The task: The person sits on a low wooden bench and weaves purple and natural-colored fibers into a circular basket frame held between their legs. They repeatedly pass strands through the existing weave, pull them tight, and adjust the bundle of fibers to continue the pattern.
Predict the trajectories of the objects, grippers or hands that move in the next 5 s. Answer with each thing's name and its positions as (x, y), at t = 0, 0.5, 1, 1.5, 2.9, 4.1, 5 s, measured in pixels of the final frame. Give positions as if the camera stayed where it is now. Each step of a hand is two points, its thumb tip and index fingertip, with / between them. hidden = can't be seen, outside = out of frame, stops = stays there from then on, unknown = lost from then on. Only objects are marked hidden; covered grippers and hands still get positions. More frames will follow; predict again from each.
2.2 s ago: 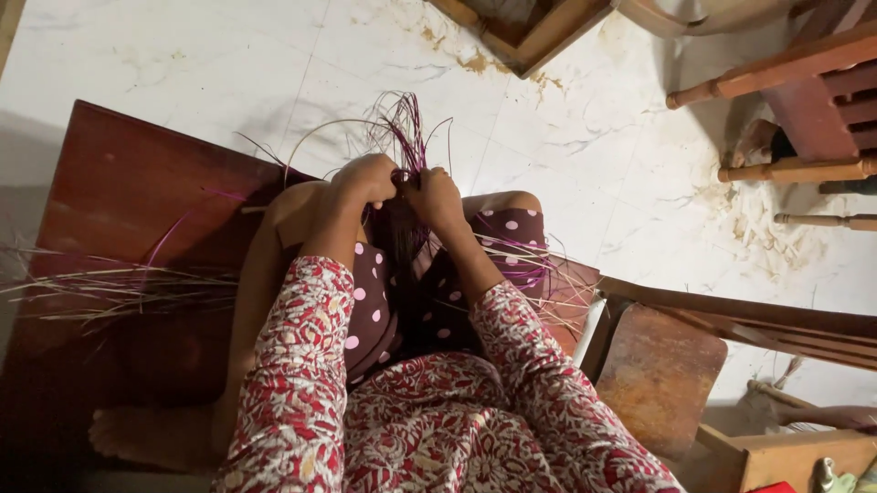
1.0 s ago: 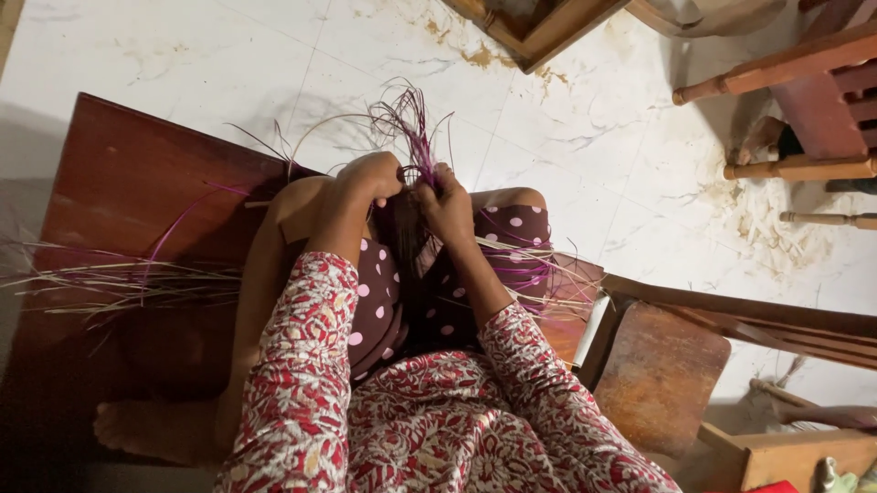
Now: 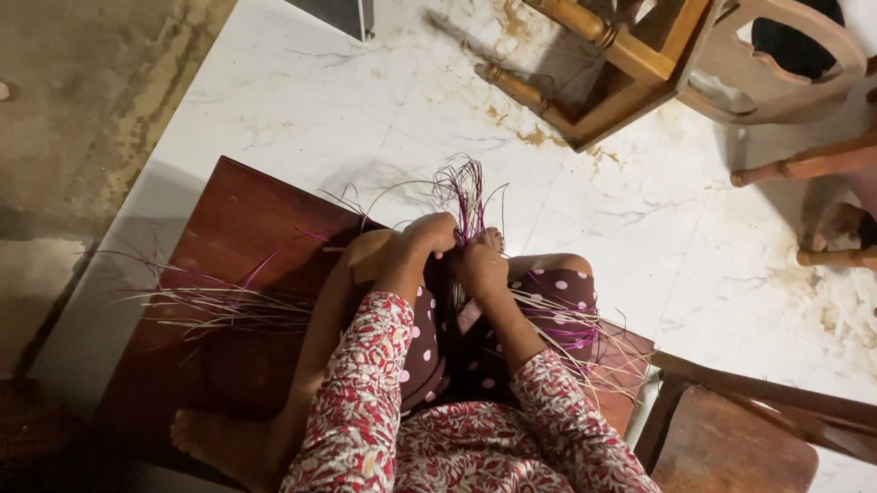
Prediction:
left hand: (450, 244)/(448, 247) (448, 245)/(445, 247) (455, 244)/(455, 244) (453, 247)/(454, 243) (447, 240)/(447, 229) (445, 245)/(446, 239) (450, 248)/(456, 239)
right hand: (453, 259)/(467, 252) (458, 242)/(471, 238) (462, 248)/(477, 250) (465, 264)/(477, 278) (456, 236)/(468, 237) (454, 243)/(457, 248) (458, 249)/(469, 255)

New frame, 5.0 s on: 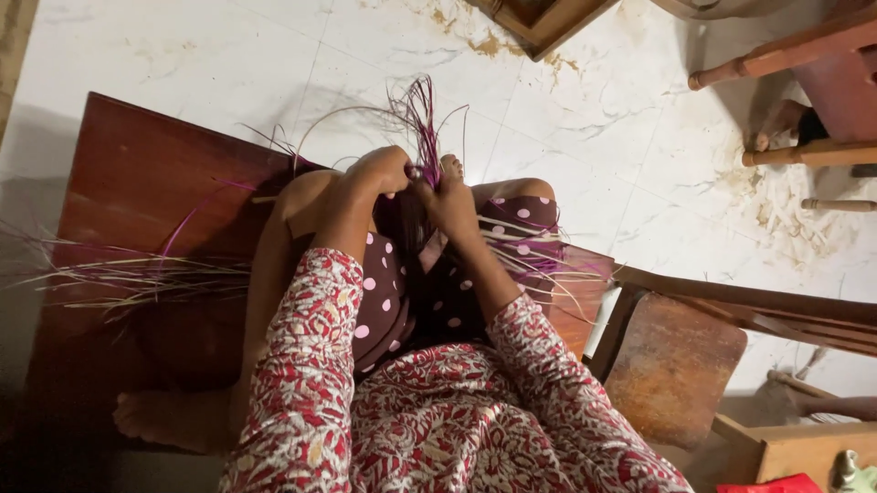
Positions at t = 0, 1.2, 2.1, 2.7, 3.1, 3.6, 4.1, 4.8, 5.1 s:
right hand: (410, 186)/(423, 191) (426, 185)/(431, 174) (421, 176)/(433, 176) (424, 173)/(436, 176) (419, 171)/(429, 167) (421, 196)/(435, 194) (426, 190)/(439, 196) (432, 187)/(432, 182) (422, 185)/(449, 175)

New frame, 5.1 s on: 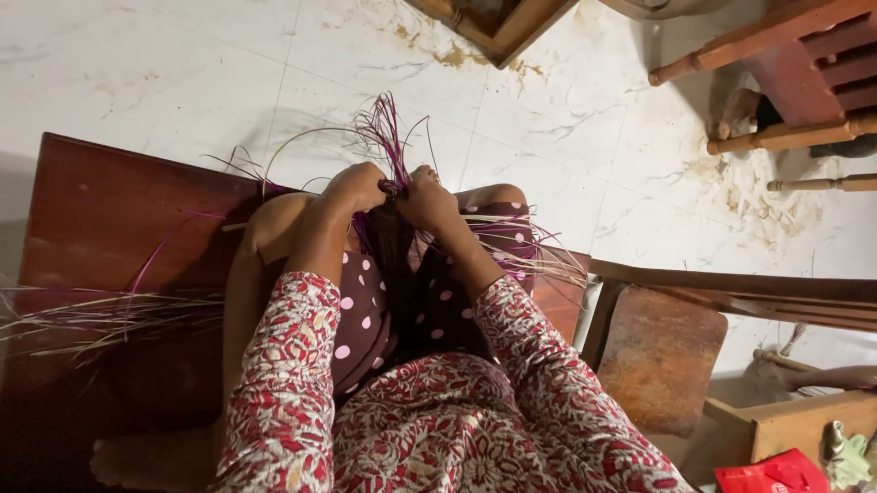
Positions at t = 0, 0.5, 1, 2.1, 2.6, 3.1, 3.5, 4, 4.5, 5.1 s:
right hand: (393, 200)/(420, 188) (395, 193)/(413, 189) (391, 192)/(401, 186) (387, 205)/(402, 198) (399, 199)/(410, 207) (391, 215)/(406, 213) (409, 205)/(413, 201) (400, 203)/(406, 193) (386, 208)/(392, 205) (399, 218)/(408, 208)

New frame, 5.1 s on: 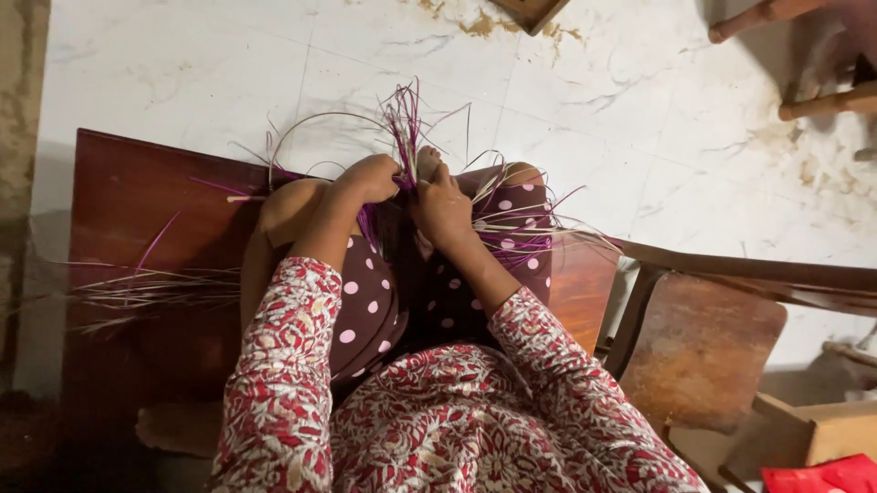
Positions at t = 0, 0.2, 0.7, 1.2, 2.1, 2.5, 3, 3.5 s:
right hand: (409, 205)/(419, 194) (408, 198)/(421, 195) (403, 186)/(414, 178) (404, 204)/(419, 191) (409, 189)/(421, 180) (404, 207)/(419, 196) (407, 199)/(428, 187) (413, 195)/(414, 165)

